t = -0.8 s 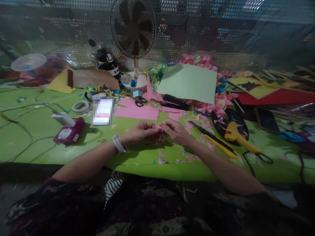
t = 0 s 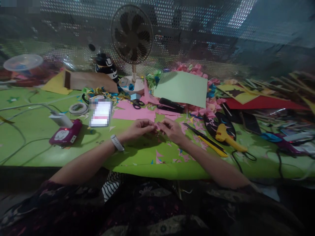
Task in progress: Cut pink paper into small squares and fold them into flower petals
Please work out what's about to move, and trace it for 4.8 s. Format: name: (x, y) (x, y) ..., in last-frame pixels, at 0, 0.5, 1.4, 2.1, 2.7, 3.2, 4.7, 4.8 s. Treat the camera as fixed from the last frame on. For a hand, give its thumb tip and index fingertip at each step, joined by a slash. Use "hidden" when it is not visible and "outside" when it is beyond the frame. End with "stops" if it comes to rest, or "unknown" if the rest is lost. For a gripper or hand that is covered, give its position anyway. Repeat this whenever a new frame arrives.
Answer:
black-handled scissors: (136, 104) (136, 104) (133, 102) (163, 126) (163, 129) stops
small folded pink paper petal: (157, 125) (151, 119) (151, 123) (150, 117) (153, 120) stops
left hand: (158, 128)/(156, 129) (153, 120)/(152, 121) (155, 123)/(152, 125) (151, 115)/(148, 117) (154, 119)/(151, 122) stops
right hand: (156, 124)/(160, 130) (144, 104)/(146, 107) (138, 107)/(137, 104) (160, 131)/(163, 132) (158, 134)/(162, 134) (158, 134)/(163, 135) (159, 134)/(165, 137) (159, 135)/(165, 137)

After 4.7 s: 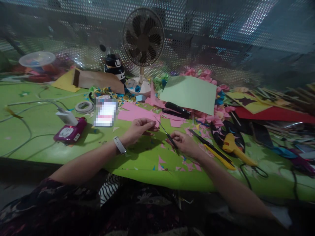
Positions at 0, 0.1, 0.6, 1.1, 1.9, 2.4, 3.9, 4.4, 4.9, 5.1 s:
small folded pink paper petal: (157, 124) (157, 124) (155, 122) (152, 122) (155, 125) (155, 124) (146, 134) stops
left hand: (158, 122)/(155, 124) (157, 122)/(155, 124) (156, 121)/(154, 124) (153, 119)/(152, 123) (155, 125)/(155, 120) (157, 123)/(156, 119) (150, 130)/(144, 129) (150, 126)/(146, 126) (151, 126)/(147, 128) (153, 128)/(148, 128)
right hand: (164, 140)/(169, 143) (164, 140)/(168, 143) (165, 139)/(170, 143) (168, 135)/(172, 137) (169, 136)/(171, 133) (174, 140)/(171, 135) (177, 117)/(173, 118) (174, 116)/(176, 118) (170, 114)/(171, 114) (168, 115)/(167, 115)

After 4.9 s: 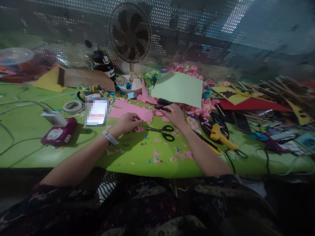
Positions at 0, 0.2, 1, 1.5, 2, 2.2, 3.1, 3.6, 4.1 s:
pink paper square: (166, 118) (165, 117) (165, 116) (143, 116) (143, 120) (144, 117) (145, 119) stops
left hand: (144, 122)/(141, 124) (147, 123)/(142, 124) (147, 122)/(144, 125) (142, 108)/(150, 116) (147, 115)/(145, 118) (150, 117)/(150, 118) (152, 120)/(154, 123) stops
right hand: (162, 110)/(163, 109) (161, 110)/(159, 111) (168, 103)/(167, 105) (152, 120)/(151, 122) (154, 129)/(147, 121) (151, 123)/(149, 122) (151, 121)/(157, 124) (151, 121)/(156, 124) (153, 118)/(155, 122)

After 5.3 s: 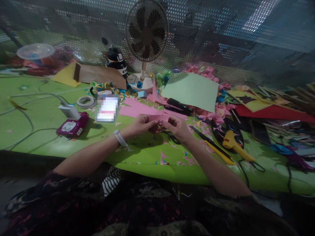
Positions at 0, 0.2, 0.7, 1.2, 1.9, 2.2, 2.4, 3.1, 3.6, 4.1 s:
left hand: (162, 122)/(160, 126) (162, 120)/(160, 127) (157, 122)/(155, 124) (158, 112)/(157, 115) (159, 119)/(152, 120) (160, 123)/(155, 122) (161, 125)/(160, 124) (163, 125)/(161, 126) stops
right hand: (160, 122)/(162, 124) (159, 122)/(161, 126) (163, 120)/(168, 125) (162, 121)/(162, 126) (162, 128)/(157, 127) (161, 124)/(161, 124) (163, 120)/(164, 121) stops

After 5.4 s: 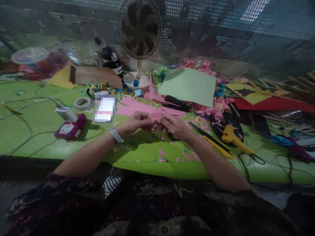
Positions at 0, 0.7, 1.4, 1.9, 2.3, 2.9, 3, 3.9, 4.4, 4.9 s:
black-handled scissors: (168, 132) (168, 132) (168, 132) (169, 130) (172, 129) (162, 118) stops
pink paper square: (157, 119) (156, 115) (152, 114) (152, 115) (151, 113) stops
left hand: (158, 123)/(153, 124) (157, 116)/(153, 118) (153, 113)/(150, 115) (153, 115)/(150, 117) (152, 113)/(150, 115) (150, 108)/(149, 109) (151, 108)/(150, 110) (152, 111)/(151, 112) (152, 111)/(151, 112) (151, 109)/(149, 111)
right hand: (158, 120)/(163, 126) (163, 122)/(166, 126) (176, 136)/(174, 127) (178, 134)/(174, 127) (182, 134)/(182, 130) (159, 124)/(166, 123) (159, 125)/(164, 123) stops

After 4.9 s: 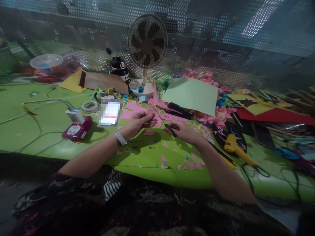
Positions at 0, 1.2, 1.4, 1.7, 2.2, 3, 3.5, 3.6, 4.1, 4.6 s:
black-handled scissors: (166, 125) (167, 125) (167, 125) (167, 126) (167, 126) (167, 125) (173, 118) (172, 120) (168, 125) (167, 128)
right hand: (161, 130)/(166, 131) (162, 129)/(168, 132) (161, 129)/(167, 133) (161, 130)/(167, 132) (162, 128)/(167, 132) (162, 128)/(167, 133) (167, 124)/(174, 126) (168, 125)/(175, 127) (170, 130)/(173, 130) (166, 129)/(167, 128)

